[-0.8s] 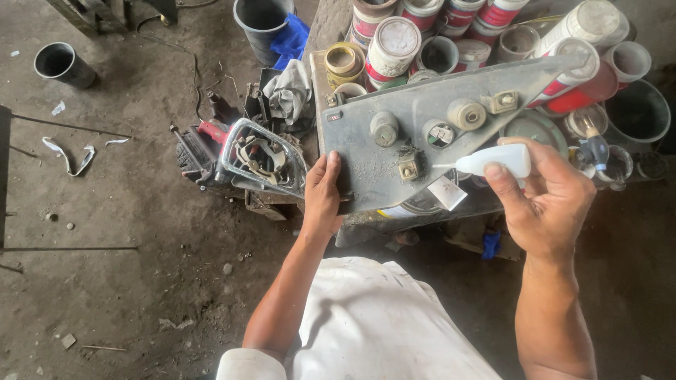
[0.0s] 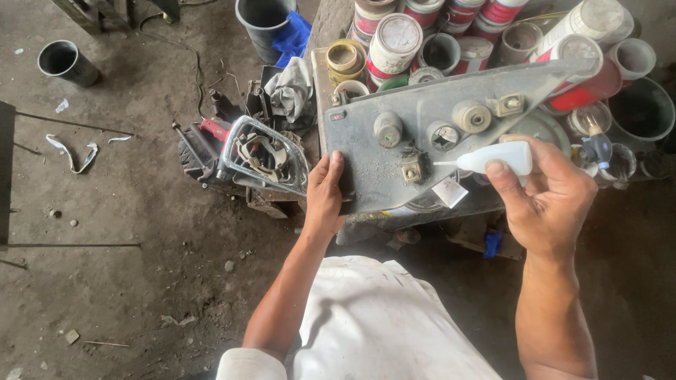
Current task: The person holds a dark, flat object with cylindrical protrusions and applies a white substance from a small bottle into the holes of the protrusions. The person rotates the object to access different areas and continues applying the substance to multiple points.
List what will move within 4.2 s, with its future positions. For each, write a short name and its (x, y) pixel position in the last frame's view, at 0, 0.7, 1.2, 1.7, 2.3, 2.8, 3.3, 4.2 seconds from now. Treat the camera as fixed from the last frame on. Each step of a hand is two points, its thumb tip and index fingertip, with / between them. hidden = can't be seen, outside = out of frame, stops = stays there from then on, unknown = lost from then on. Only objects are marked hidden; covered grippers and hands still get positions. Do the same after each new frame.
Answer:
dark gray plastic panel with cylindrical protrusions: (426, 135) (426, 145) (375, 144) (133, 288) (202, 287) (243, 290) (288, 233) (459, 109)
small white glue bottle: (496, 159) (507, 171) (528, 194) (497, 171) (536, 230) (469, 198) (468, 192) (468, 192)
left hand: (336, 154)/(353, 151) (330, 170)/(345, 169) (306, 178)/(313, 176) (136, 291)/(120, 298) (181, 298)/(172, 310) (222, 310)/(217, 320) (274, 277)/(276, 272) (430, 103)/(420, 103)
right hand: (491, 163)/(502, 148) (509, 179)/(516, 163) (536, 200)/(547, 189) (513, 189)/(505, 185) (521, 232)/(531, 220) (460, 199)/(471, 198) (476, 214)/(497, 198) (488, 339)/(480, 330)

